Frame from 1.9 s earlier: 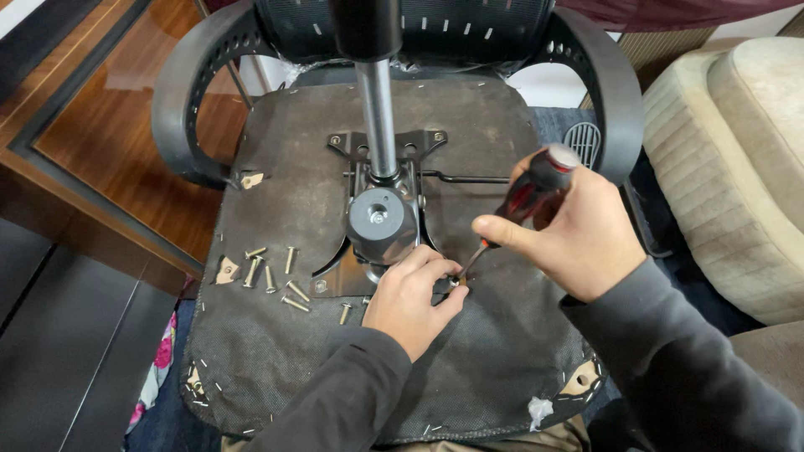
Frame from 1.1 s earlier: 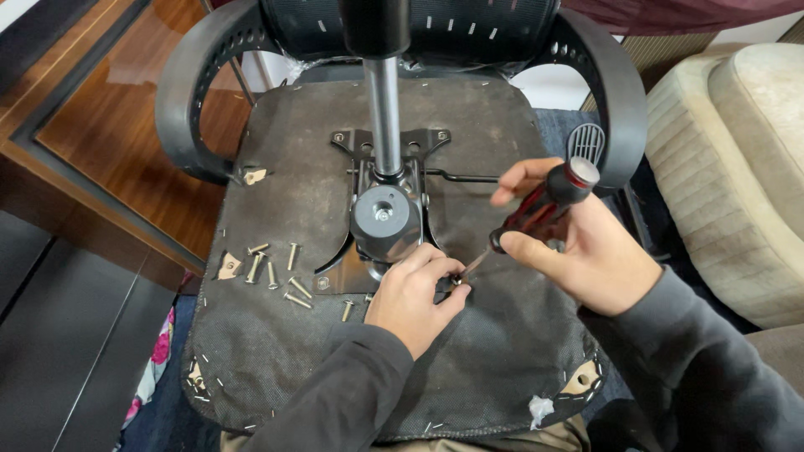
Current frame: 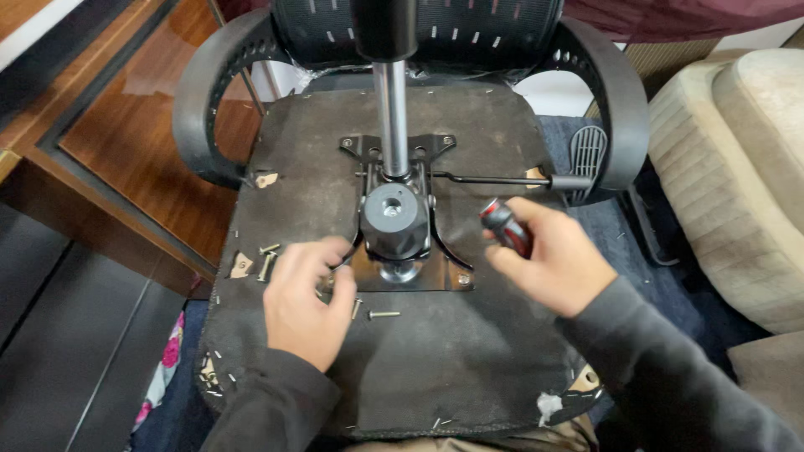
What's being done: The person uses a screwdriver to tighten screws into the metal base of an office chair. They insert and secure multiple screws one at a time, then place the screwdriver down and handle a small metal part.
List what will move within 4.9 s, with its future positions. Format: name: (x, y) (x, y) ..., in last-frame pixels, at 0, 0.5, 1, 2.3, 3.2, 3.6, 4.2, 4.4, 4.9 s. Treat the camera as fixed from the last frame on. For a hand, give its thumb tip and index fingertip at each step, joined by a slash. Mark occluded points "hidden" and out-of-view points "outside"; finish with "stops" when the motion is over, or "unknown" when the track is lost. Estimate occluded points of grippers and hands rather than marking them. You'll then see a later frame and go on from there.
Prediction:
red and black screwdriver: (510, 231) (440, 262) (445, 255) (376, 296) (366, 286) (361, 293) (380, 285) (382, 286) (379, 277)
silver screw: hidden hidden hidden (303, 294) hidden hidden (317, 297) (318, 283) (337, 276)
silver screw: hidden hidden hidden (285, 312) (313, 317) (303, 308) (305, 332) stops
left hand: (341, 267)/(341, 250) (326, 268)/(341, 261) (324, 275)/(341, 264) (303, 313)/(309, 286) (319, 283)/(318, 284) (309, 284)/(310, 282) (308, 291)/(304, 283) (321, 285)/(319, 276) (333, 276)/(333, 265)
right hand: (496, 249)/(495, 228) (418, 277)/(448, 244) (421, 265)/(446, 238) (359, 321)/(364, 290) (349, 304)/(362, 286) (347, 311)/(360, 290) (361, 302)/(377, 282) (363, 303)/(379, 283) (352, 291)/(378, 283)

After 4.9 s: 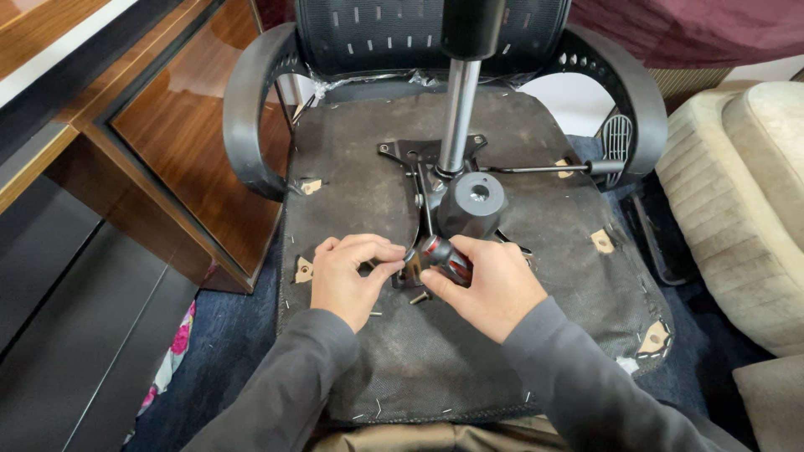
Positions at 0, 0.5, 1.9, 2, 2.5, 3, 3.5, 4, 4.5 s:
red and black screwdriver: (451, 262) (468, 247) (449, 221) (443, 224) (431, 207) (442, 221) (440, 199) (418, 198) (418, 198)
silver screw: (402, 265) hidden (399, 285) (398, 284) (402, 285) (403, 287) hidden hidden hidden
left hand: (398, 265)/(398, 255) (402, 284)/(402, 278) (371, 275)/(397, 275) (371, 275)/(395, 273) (386, 282)/(399, 279) (379, 275)/(403, 268) (413, 286)/(412, 253) (411, 273)/(403, 255) (412, 263)/(409, 227)
right hand: (428, 275)/(448, 269) (440, 255)/(459, 232) (430, 230)/(441, 215) (423, 234)/(432, 215) (411, 219)/(419, 194) (404, 236)/(419, 191) (413, 214)/(437, 196) (400, 219)/(442, 179) (396, 219)/(422, 182)

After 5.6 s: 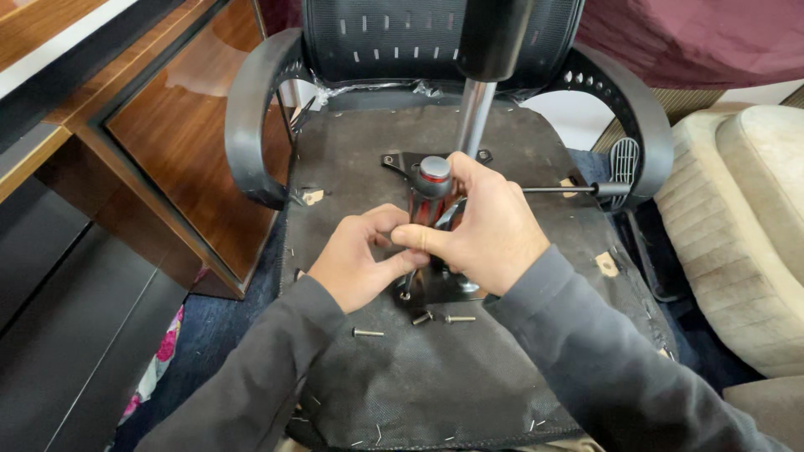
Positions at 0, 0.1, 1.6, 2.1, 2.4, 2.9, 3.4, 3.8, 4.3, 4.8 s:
left hand: (420, 259)/(425, 226) (420, 256)/(427, 228) (417, 267)/(422, 226) (411, 262)/(411, 231) (416, 254)/(413, 214) (418, 266)/(420, 223) (416, 267)/(412, 221) (414, 265)/(415, 223) (418, 255)/(419, 227) (423, 250)/(422, 211)
right hand: (408, 229)/(430, 191) (409, 234)/(424, 195) (399, 239)/(410, 216) (407, 232)/(430, 195) (405, 236)/(408, 197) (408, 243)/(408, 211) (409, 229)/(420, 205) (408, 225)/(413, 190) (405, 222)/(434, 181) (411, 230)/(422, 188)

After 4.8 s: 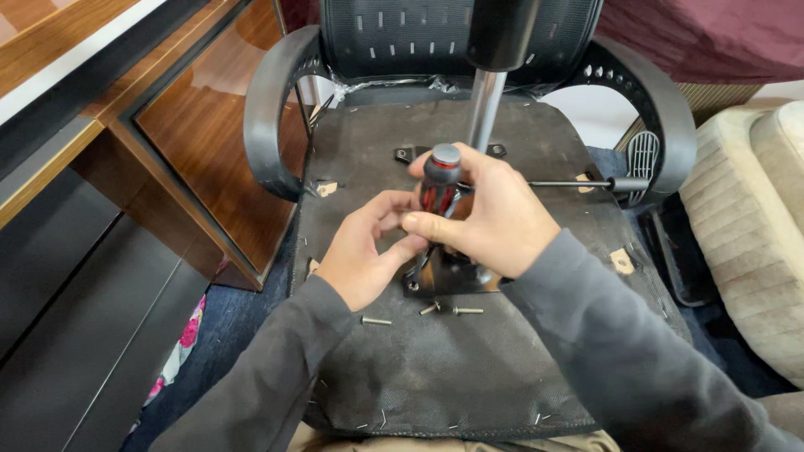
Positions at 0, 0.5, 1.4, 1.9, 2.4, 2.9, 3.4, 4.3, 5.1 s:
red and black screwdriver: (435, 198) (441, 203) (428, 203) (429, 198) (425, 205) (435, 200) (459, 177) (450, 198) (432, 196)
left hand: (426, 243)/(426, 205) (427, 244)/(430, 210) (423, 248)/(421, 218) (424, 256)/(414, 212) (423, 250)/(410, 219) (421, 245)/(426, 212) (373, 252)/(380, 234) (399, 254)/(415, 231) (421, 262)/(415, 221)
right hand: (412, 222)/(424, 181) (414, 227)/(407, 184) (419, 228)/(409, 180) (418, 221)/(426, 186) (412, 227)/(423, 178) (413, 224)/(416, 183) (440, 184)/(452, 163) (432, 208)/(443, 184) (425, 221)/(429, 187)

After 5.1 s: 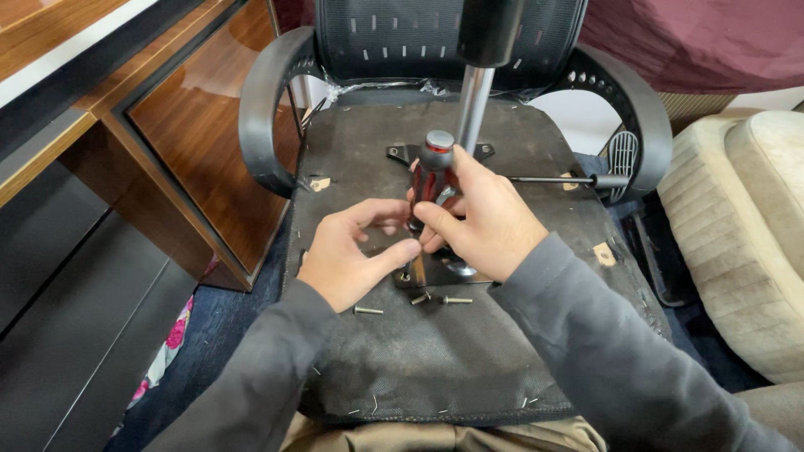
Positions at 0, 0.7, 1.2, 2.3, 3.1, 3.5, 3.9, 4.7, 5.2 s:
left hand: (415, 250)/(411, 211) (420, 238)/(413, 212) (411, 231)/(413, 200) (419, 228)/(413, 190) (414, 225)/(412, 196) (422, 229)/(421, 209) (420, 225)/(417, 198) (422, 244)/(420, 212) (423, 235)/(424, 201)
right hand: (420, 208)/(425, 177) (413, 203)/(432, 164) (412, 204)/(409, 159) (413, 210)/(417, 177) (416, 196)/(415, 157) (410, 190)/(410, 152) (416, 196)/(415, 160) (413, 204)/(428, 169) (412, 202)/(423, 172)

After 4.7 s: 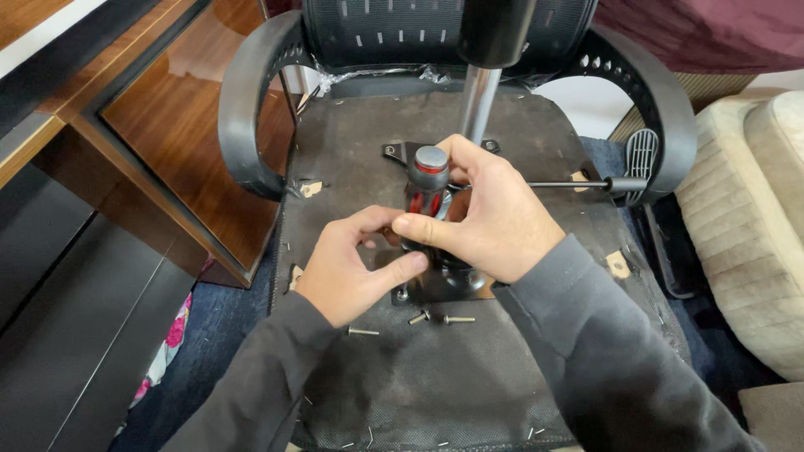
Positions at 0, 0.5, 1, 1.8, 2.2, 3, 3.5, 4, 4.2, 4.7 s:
red and black screwdriver: (423, 203) (430, 209) (420, 205) (428, 206) (428, 204) (412, 203) (409, 201) (405, 198) (399, 199) (417, 207)
silver screw: (402, 295) (397, 295) (397, 293) (398, 289) (399, 291) (391, 291) stops
left hand: (415, 264)/(413, 226) (416, 254)/(417, 214) (405, 247)/(404, 208) (421, 255)/(422, 214) (410, 251)/(416, 215) (401, 257)/(401, 223) (399, 249)/(405, 216) (400, 244)/(413, 214) (395, 262)/(396, 224) (408, 255)/(409, 207)
right hand: (402, 225)/(420, 183) (401, 224)/(414, 188) (400, 231)/(401, 185) (412, 226)/(405, 180) (414, 224)/(409, 185) (398, 220)/(405, 170) (393, 227)/(397, 180) (404, 223)/(389, 180) (392, 221)/(407, 183) (390, 229)/(393, 187)

